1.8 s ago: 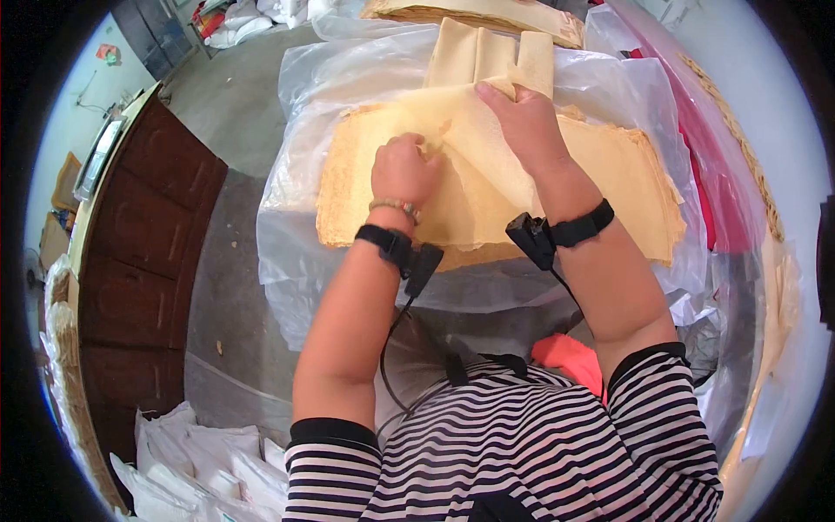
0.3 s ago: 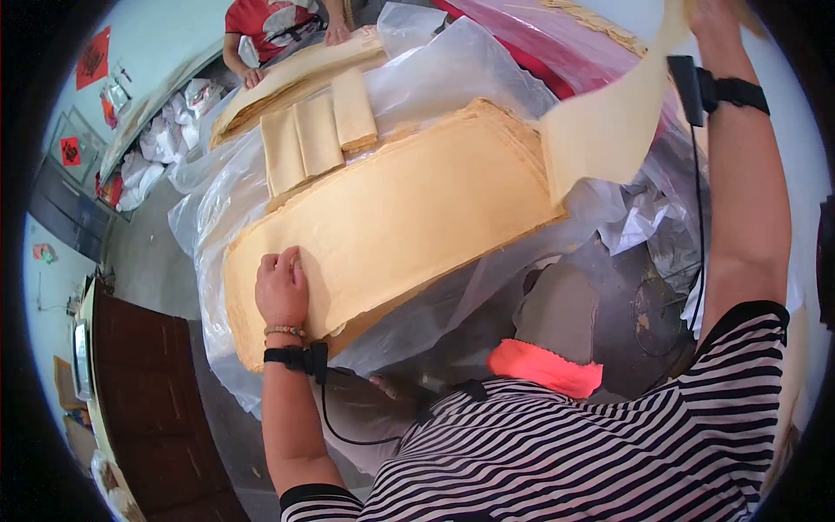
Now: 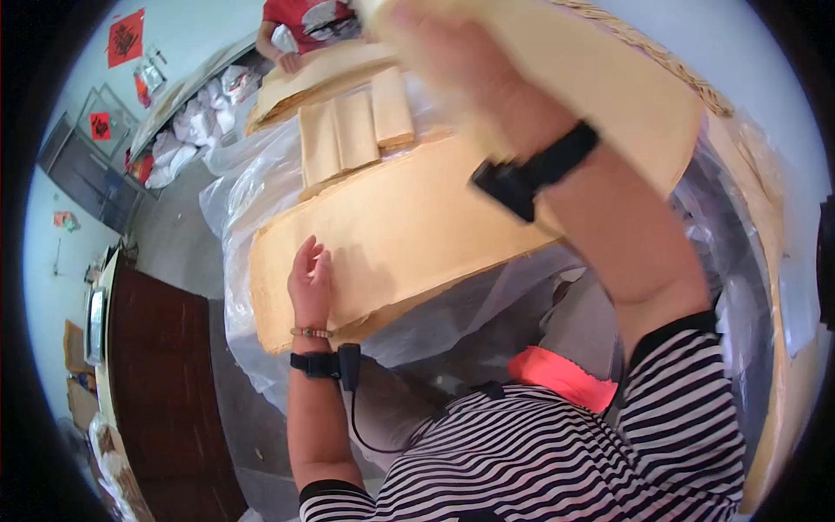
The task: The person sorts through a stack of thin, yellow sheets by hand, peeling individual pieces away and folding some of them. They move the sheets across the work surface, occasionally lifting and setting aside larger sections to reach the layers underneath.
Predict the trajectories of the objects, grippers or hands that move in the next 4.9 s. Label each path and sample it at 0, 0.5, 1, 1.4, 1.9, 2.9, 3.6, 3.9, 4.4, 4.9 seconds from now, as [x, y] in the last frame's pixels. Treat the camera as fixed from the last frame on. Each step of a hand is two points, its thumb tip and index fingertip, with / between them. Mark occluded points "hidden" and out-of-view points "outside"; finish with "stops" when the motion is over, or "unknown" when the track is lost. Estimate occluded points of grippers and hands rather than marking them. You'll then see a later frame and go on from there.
thin yellow sheet: [594, 98] [418, 296] [402, 234] [398, 271] [414, 250] [432, 228] [424, 236] [403, 239] [380, 241] [386, 234]
left hand: [326, 253]/[319, 239] [297, 305]/[292, 291] [265, 232]/[269, 219] [274, 293]/[278, 288] [264, 328]/[267, 316] [475, 269]/[480, 243] [410, 284]/[382, 249] [468, 321]/[471, 282] [315, 294]/[321, 288] [313, 253]/[309, 268]
right hand: [392, 20]/[393, 31] [472, 386]/[466, 390] [487, 342]/[478, 346] [495, 330]/[484, 323] [560, 222]/[548, 194] [542, 239]/[533, 250] [509, 266]/[504, 274] [471, 302]/[462, 306] [437, 240]/[435, 224] [413, 203]/[425, 179]

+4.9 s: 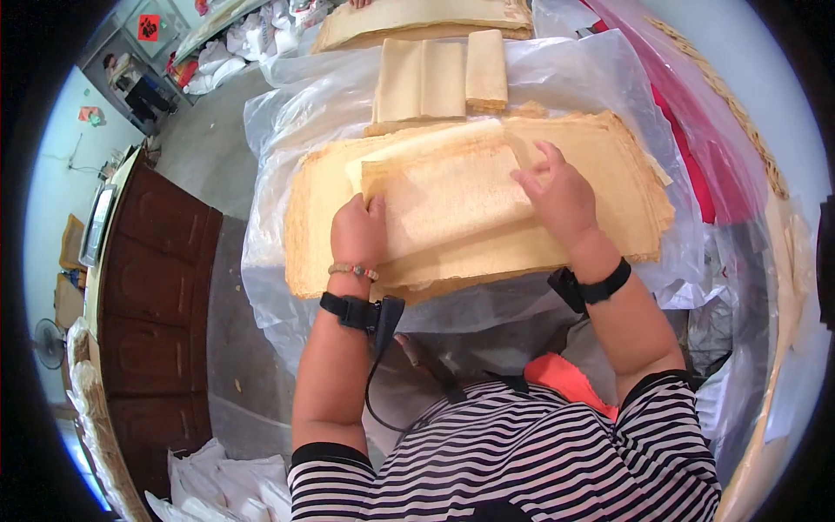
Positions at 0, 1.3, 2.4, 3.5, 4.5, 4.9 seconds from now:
thin yellow sheet: [446, 196] [456, 194] [456, 78] stops
thin yellow sheet: hidden hidden [523, 185] [402, 217] [412, 197] [452, 182]
left hand: [379, 196]/[368, 211] [390, 184]/[375, 192] [413, 59]/[403, 58] [294, 292]/[290, 275] [365, 207]/[351, 191] [352, 254]/[350, 235]
right hand: [516, 176]/[532, 156] [513, 161]/[525, 163] [565, 256]/[564, 232] [320, 272]/[313, 250] [354, 146]/[381, 157] [328, 290]/[309, 268]

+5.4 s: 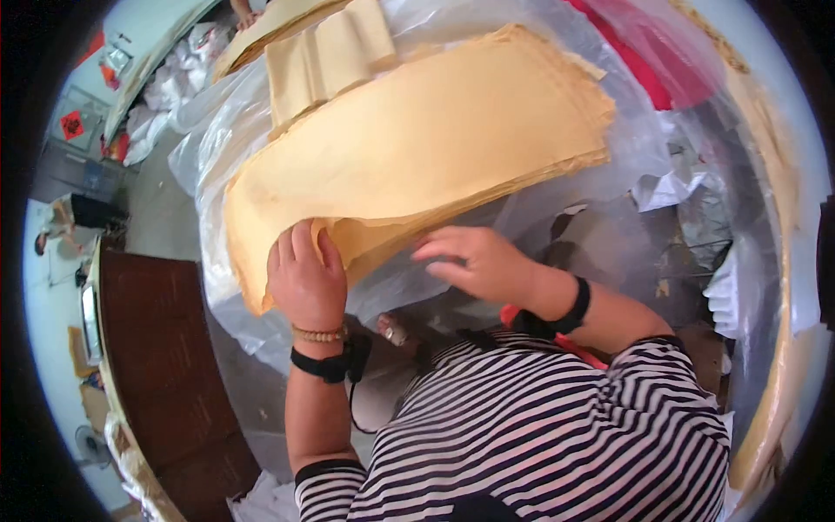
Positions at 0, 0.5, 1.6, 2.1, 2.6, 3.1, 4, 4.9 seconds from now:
thin yellow sheet: [417, 150] [434, 136] [409, 59] [176, 203] [145, 253] [159, 269] [289, 220] [336, 209]
left hand: [323, 235]/[314, 222] [379, 232]/[396, 201] [304, 82]/[306, 71] [97, 212]/[112, 201] [94, 248]/[96, 227] [118, 299]/[116, 281] [267, 212]/[272, 200] [287, 235]/[267, 227]
right hand: [436, 271]/[421, 257] [450, 268]/[429, 241] [400, 159]/[388, 138] [296, 234]/[292, 217] [287, 220]/[276, 190] [292, 206]/[278, 193] [279, 201]/[269, 190] [285, 200]/[274, 185]

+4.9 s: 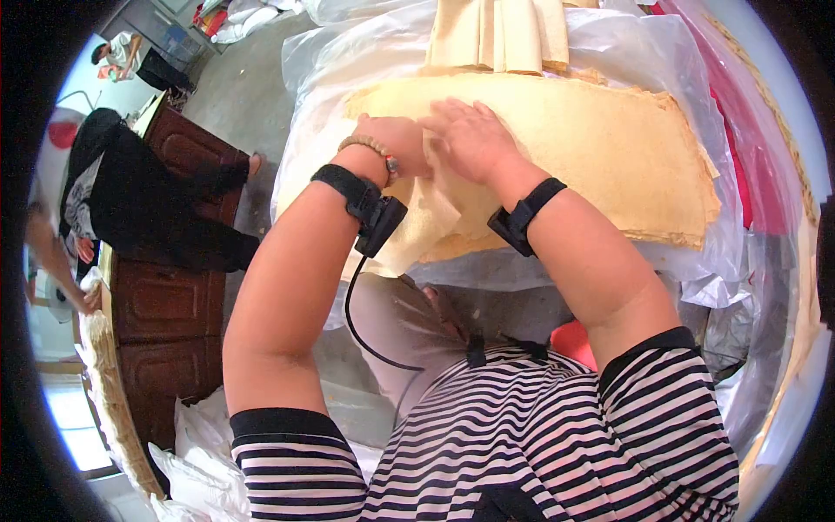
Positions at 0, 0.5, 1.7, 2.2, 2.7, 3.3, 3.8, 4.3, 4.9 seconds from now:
thin yellow sheet: [489, 176] [482, 187] [405, 38] [624, 33] [593, 167] [680, 161] [541, 145] [543, 158] [535, 154]
left hand: [427, 175]/[403, 156] [368, 145]/[364, 140] unknown
right hand: [435, 140]/[426, 120] [437, 141]/[425, 127] [588, 148]/[533, 159] [738, 203]/[693, 154] [671, 227]/[668, 213] [823, 248]/[818, 215] [726, 139]/[704, 126] [635, 161]/[638, 142] [530, 236]/[526, 194]

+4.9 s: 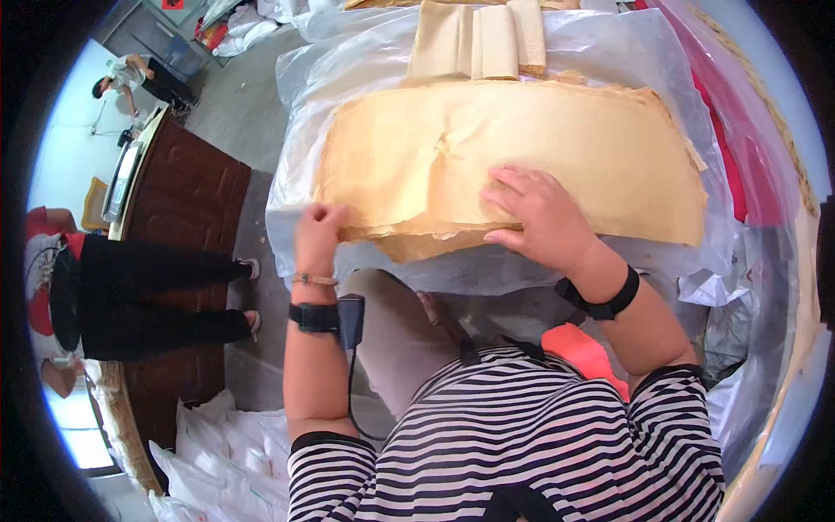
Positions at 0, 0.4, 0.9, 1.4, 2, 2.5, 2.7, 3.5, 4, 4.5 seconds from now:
thin yellow sheet: [502, 154] [554, 154] [576, 168] [575, 169] [534, 156] [522, 156] [521, 155] [499, 151] [477, 148] [485, 144]
left hand: [346, 206]/[340, 213] [434, 55]/[420, 53] [630, 204]/[631, 170] [521, 170]/[497, 144] [477, 151]/[491, 92] [519, 257]/[547, 212] [515, 254]/[545, 225] [436, 154]/[425, 156] [430, 148]/[405, 129] [463, 197]/[467, 161]
right hand: [497, 233]/[490, 192] [507, 165]/[498, 146] [665, 185]/[672, 167] [691, 229]/[697, 225] [614, 246]/[611, 247] [593, 247]/[574, 250] [582, 249]/[563, 252] [570, 150]/[581, 116] [533, 194]/[514, 144] [555, 182]/[522, 150]

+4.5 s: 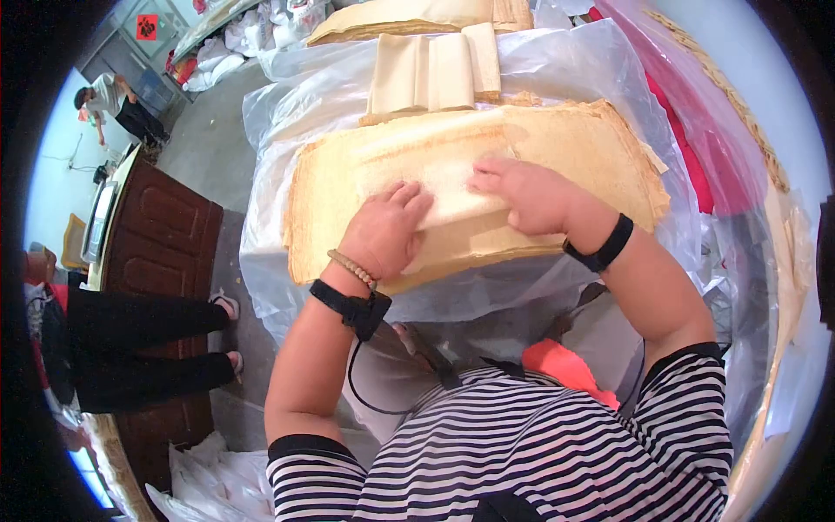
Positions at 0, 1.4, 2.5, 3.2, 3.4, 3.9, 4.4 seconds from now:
thin yellow sheet: [444, 176] [447, 67] [422, 56] stops
thin yellow sheet: hidden [500, 160] [396, 212] [382, 147] [454, 99] [508, 141] [516, 106]
left hand: [424, 232]/[425, 197] [419, 69]/[408, 72] [305, 299]/[304, 286] [375, 230]/[366, 203] [388, 219]/[375, 188] [354, 211]/[379, 190] [358, 60]/[344, 30]
right hand: [512, 208]/[478, 180] [575, 177]/[577, 145] [343, 269]/[335, 249] [382, 106]/[400, 119] [475, 5]/[469, 12] [400, 361]/[371, 332] [607, 179]/[571, 165]

